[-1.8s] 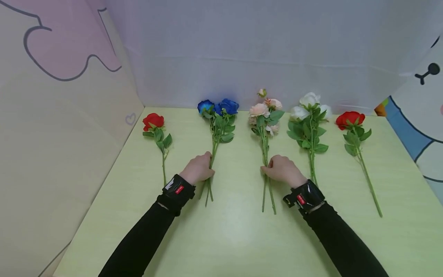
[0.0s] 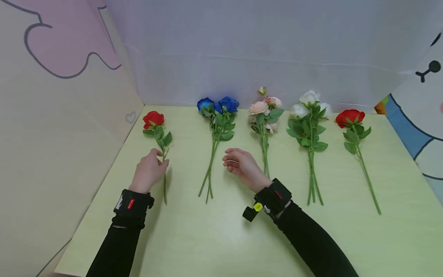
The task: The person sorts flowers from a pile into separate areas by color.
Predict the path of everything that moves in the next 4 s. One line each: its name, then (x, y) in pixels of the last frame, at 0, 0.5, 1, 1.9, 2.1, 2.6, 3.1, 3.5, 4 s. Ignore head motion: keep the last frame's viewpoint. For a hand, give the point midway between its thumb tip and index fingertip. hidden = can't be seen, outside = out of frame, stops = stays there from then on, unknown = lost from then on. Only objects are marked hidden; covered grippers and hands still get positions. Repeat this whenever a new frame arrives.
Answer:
left hand: (164, 158) (160, 165) (163, 168) (165, 171) (164, 171) (160, 174) (160, 174) (161, 174) (169, 172)
right hand: (226, 153) (218, 154) (214, 154) (209, 158) (208, 159) (208, 159) (209, 160) (212, 159) (215, 158)

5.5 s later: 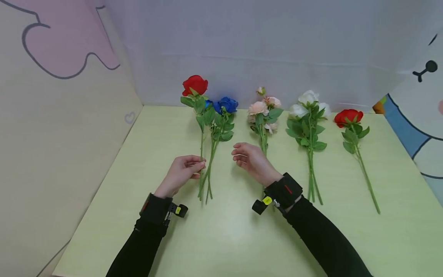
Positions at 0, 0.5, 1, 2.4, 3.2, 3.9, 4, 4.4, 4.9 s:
red rose with leafy stem: (202, 129) (225, 125) (240, 127) (255, 128) (281, 132) (344, 127) (350, 128) (367, 133) (364, 145)
left hand: (204, 163) (227, 161) (240, 162) (230, 158) (211, 150) (201, 148) stops
right hand: (234, 148) (240, 143) (239, 143) (249, 147) (277, 148) (338, 143) (345, 144) (364, 150) (365, 161)

